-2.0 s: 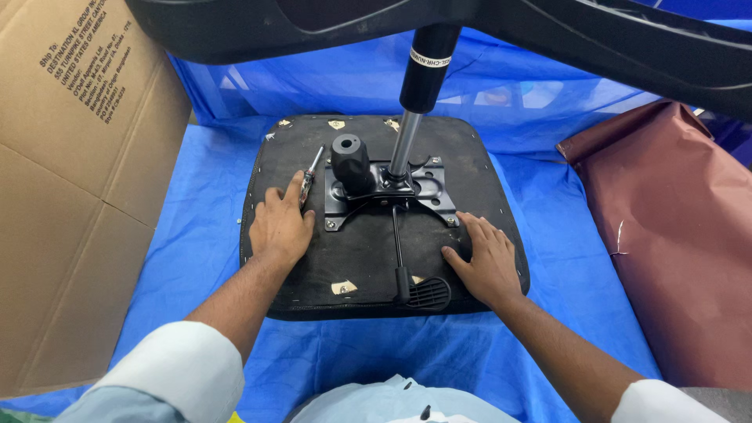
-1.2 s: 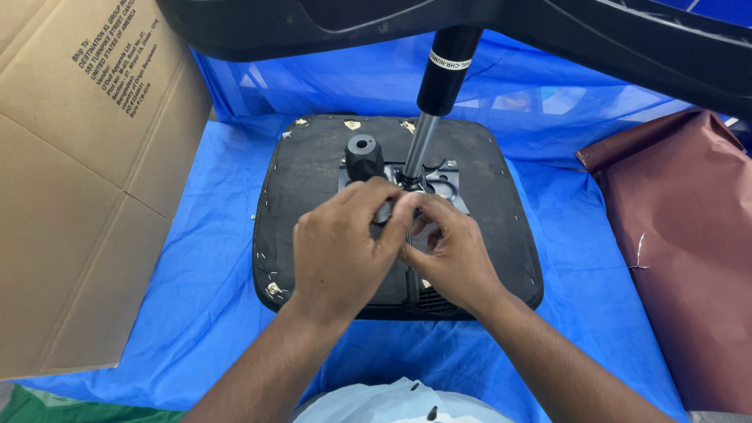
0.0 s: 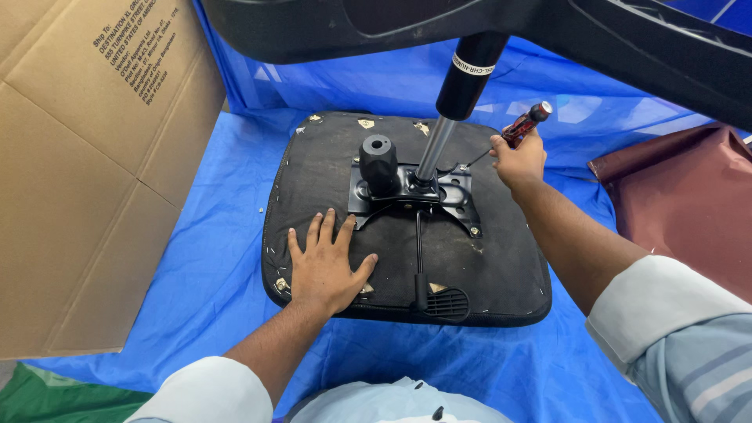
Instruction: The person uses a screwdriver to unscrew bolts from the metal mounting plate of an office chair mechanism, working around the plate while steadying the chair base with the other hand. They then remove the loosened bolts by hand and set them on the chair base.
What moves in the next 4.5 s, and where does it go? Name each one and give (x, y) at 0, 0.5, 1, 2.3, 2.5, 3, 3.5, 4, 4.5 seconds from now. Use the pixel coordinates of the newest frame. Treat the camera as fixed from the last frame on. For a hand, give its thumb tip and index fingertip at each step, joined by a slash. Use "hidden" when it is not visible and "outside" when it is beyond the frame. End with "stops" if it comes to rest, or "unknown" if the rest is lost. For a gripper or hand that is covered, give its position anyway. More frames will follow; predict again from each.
red and black handled screwdriver: (510, 135) (503, 131) (506, 131) (499, 129) (500, 129) (498, 130) stops
right hand: (494, 139)/(506, 134) (489, 135)/(501, 130) (490, 136)/(502, 128) (489, 124)/(501, 128) (494, 128)/(513, 115) (492, 111)/(515, 118) (505, 121)/(525, 91) (498, 102)/(509, 91) (501, 102)/(514, 97)

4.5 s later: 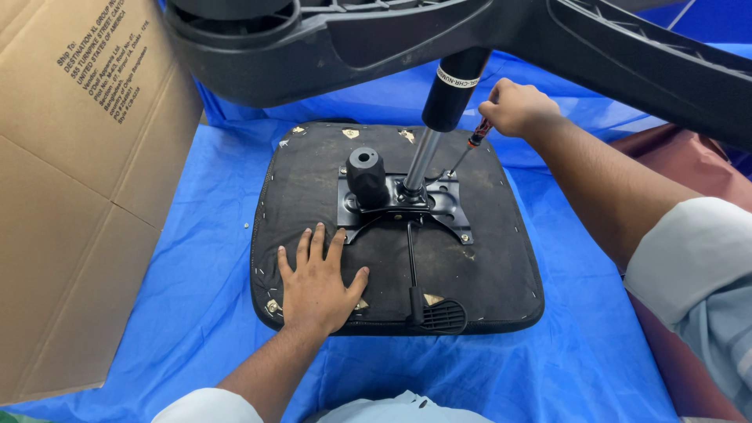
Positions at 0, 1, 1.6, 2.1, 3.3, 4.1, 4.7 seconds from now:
right hand: (485, 107)/(496, 102) (469, 114)/(495, 124) (477, 119)/(492, 121) (479, 134)/(494, 124) (471, 125)/(484, 117) (481, 127)/(492, 116) (470, 122)/(490, 128)

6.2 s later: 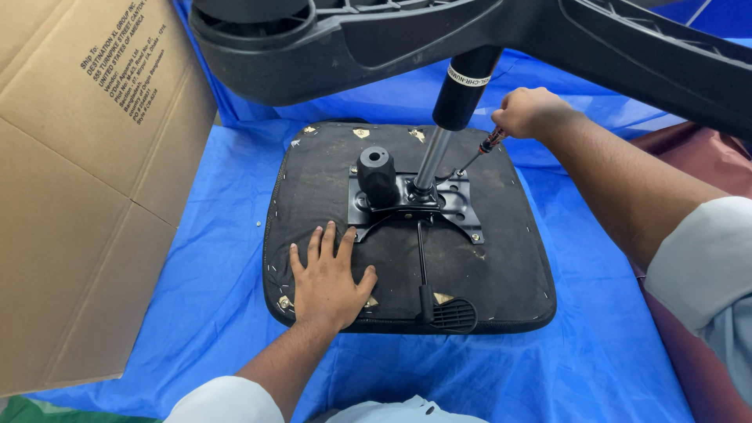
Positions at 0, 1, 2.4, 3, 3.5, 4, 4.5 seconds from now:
right hand: (496, 118)/(505, 117) (475, 108)/(501, 123) (484, 120)/(503, 119) (481, 118)/(496, 116) (485, 128)/(497, 112) (488, 128)/(500, 114) (484, 117)/(501, 124)

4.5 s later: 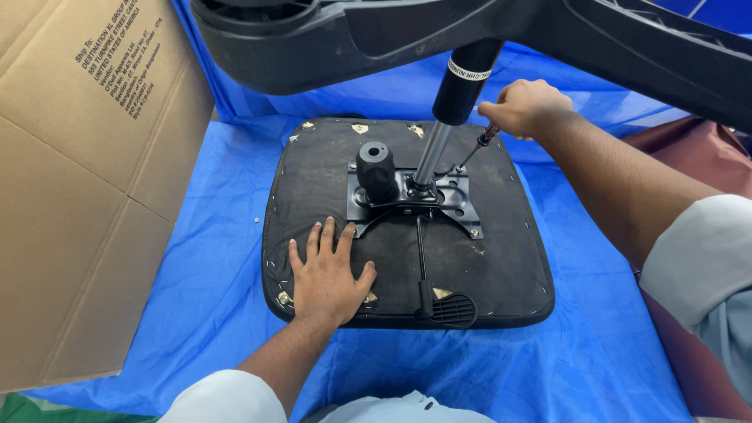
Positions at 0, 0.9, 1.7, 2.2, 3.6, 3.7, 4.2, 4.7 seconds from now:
right hand: (485, 113)/(502, 119) (494, 106)/(502, 116) (488, 109)/(498, 111) (487, 119)/(499, 113) (480, 101)/(491, 110) (483, 111)/(493, 107) (480, 124)/(487, 96) (476, 108)/(497, 105)

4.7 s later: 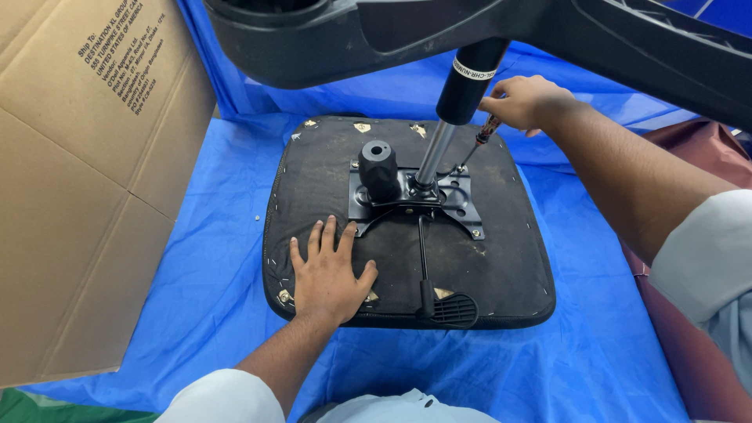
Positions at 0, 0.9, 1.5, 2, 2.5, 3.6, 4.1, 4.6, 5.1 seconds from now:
red and black handled screwdriver: (485, 133) (486, 135) (489, 137) (483, 142) (512, 162) (497, 218) (510, 175) (509, 119) (501, 123)
right hand: (478, 108)/(499, 105) (484, 109)/(497, 117) (496, 116)/(503, 114) (485, 141)/(502, 128) (518, 164)/(525, 165) (495, 232)/(512, 234) (514, 178)/(531, 181) (515, 102)/(525, 111) (503, 104)/(518, 115)

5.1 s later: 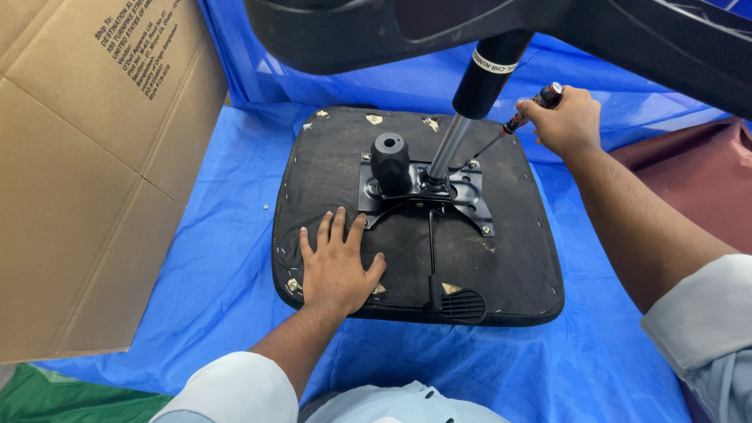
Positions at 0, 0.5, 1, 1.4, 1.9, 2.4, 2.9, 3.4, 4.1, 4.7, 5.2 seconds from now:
red and black handled screwdriver: (516, 122) (512, 126) (510, 122) (510, 120) (509, 125) (505, 126) (498, 126) (497, 131) (501, 128) (499, 132) (496, 134)
right hand: (520, 103)/(534, 114) (513, 107)/(530, 115) (512, 105)/(529, 110) (513, 103)/(531, 106) (515, 110)/(531, 112) (513, 103)/(526, 104) (496, 107)/(511, 102) (499, 116)/(501, 108) (502, 102)/(501, 97) (486, 92)/(504, 91) (503, 129)/(500, 118)

